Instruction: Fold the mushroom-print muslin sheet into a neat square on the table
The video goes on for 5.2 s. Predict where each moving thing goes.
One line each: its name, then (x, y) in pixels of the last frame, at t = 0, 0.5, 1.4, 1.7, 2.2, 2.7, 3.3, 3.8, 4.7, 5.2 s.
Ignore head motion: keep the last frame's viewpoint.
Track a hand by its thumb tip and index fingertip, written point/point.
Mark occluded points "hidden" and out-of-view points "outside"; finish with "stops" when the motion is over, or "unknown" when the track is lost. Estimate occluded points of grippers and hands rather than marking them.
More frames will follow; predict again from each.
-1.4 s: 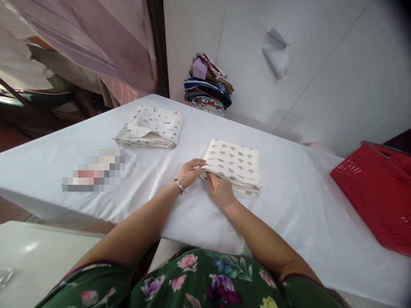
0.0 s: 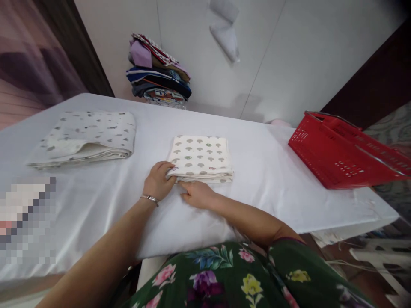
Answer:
left hand: (172, 175)/(174, 166) (172, 175)/(175, 167) (189, 184)/(194, 179) (201, 183)/(207, 183) (199, 172)/(201, 173) (207, 176)/(207, 176) (208, 181)/(208, 181) (217, 177)/(218, 176) (223, 180)/(224, 179) (196, 183)/(200, 179)
right hand: (182, 195)/(178, 190) (234, 176)/(229, 171) (225, 165)/(221, 162) (224, 167)/(221, 165) (220, 172)/(216, 165) (219, 168)/(215, 165) (220, 169)/(216, 165) (224, 171)/(217, 160) (226, 170)/(218, 166) (226, 176)/(220, 169)

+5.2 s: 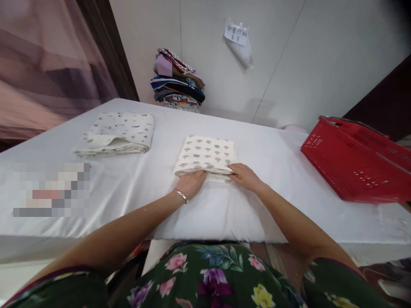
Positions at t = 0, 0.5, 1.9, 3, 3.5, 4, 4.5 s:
mushroom-print muslin sheet: (207, 156) (208, 156) (207, 157) (206, 159) (206, 161) (199, 152) (196, 146)
left hand: (202, 178)/(206, 176) (193, 175)/(196, 176) (187, 173)/(199, 168) (202, 161)/(200, 151) (188, 148)/(181, 146) (196, 129)/(195, 122) (200, 165)/(197, 162)
right hand: (231, 175)/(226, 168) (226, 172)/(221, 164) (230, 174)/(220, 168) (214, 165)/(216, 154) (233, 152)/(238, 146) (225, 169)/(223, 162) (226, 154)/(221, 151)

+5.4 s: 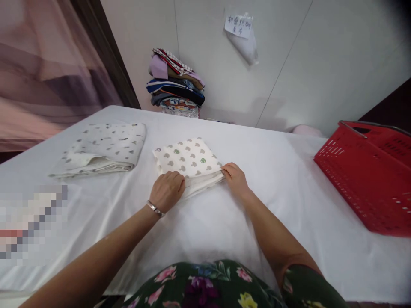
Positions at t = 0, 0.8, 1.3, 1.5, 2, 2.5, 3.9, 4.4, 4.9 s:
left hand: (183, 181)/(182, 184) (218, 174)/(219, 175) (219, 171)/(219, 169) (221, 171)/(220, 173) (222, 173)/(221, 175) (217, 172)/(219, 170) (214, 173)/(214, 173) (215, 177)/(215, 176) (215, 177)/(215, 177)

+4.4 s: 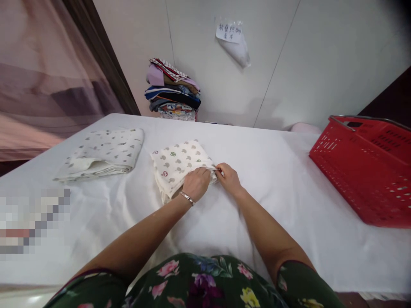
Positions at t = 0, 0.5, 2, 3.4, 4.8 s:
left hand: (208, 176)/(209, 175) (208, 176)/(209, 176) (209, 178)/(209, 178) (163, 198)/(169, 190) (185, 187)/(180, 173)
right hand: (217, 171)/(215, 171) (217, 172)/(213, 171) (218, 172)/(214, 171) (219, 178)/(212, 175) (220, 180)/(213, 176)

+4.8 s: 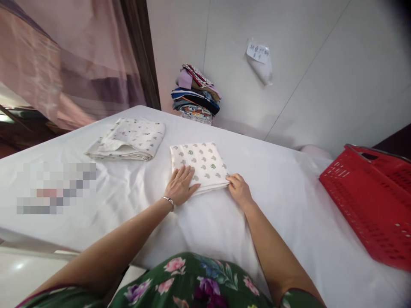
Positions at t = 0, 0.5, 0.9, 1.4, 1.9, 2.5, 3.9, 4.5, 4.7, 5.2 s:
mushroom-print muslin sheet: (199, 166) (196, 165) (196, 167) (200, 170) (193, 178) (194, 177) (197, 178) (192, 177) (189, 178) (193, 184)
left hand: (198, 184)/(195, 169) (198, 184)/(195, 171) (195, 183)/(194, 172) (178, 159)/(175, 154) (184, 160)/(184, 150) (187, 171)/(184, 160) (186, 170)/(184, 162) (175, 172)/(174, 163) (170, 169)/(170, 167) (169, 173)/(172, 167)
right hand: (230, 184)/(225, 179) (218, 166)/(216, 161) (210, 171)/(213, 162) (217, 168)/(223, 161) (224, 179)/(223, 179) (222, 161)/(224, 163) (209, 203)/(216, 186) (196, 203)/(200, 187) (193, 191)/(194, 183) (181, 155)/(185, 148)

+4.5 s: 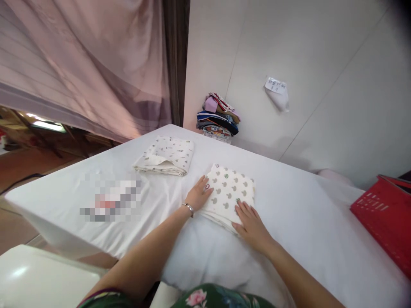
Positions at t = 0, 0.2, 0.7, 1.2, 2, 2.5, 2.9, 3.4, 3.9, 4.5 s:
mushroom-print muslin sheet: (227, 195) (225, 196) (226, 203) (227, 201) (226, 194) (225, 191) (225, 185) stops
left hand: (211, 189)/(208, 179) (207, 186)/(205, 183) (205, 190)/(206, 184) (205, 190)/(207, 184) (204, 187)/(204, 181) (199, 183)/(204, 181) (199, 184)/(202, 179) (200, 185)/(199, 180) (205, 186)/(205, 188) (205, 192)/(207, 188)
right hand: (234, 223)/(234, 206) (233, 210)/(230, 201) (213, 172)/(215, 166) (215, 168)/(219, 167) (217, 161)/(220, 158) (213, 169)/(212, 168) (203, 201)/(203, 183) (216, 186)/(215, 181) stops

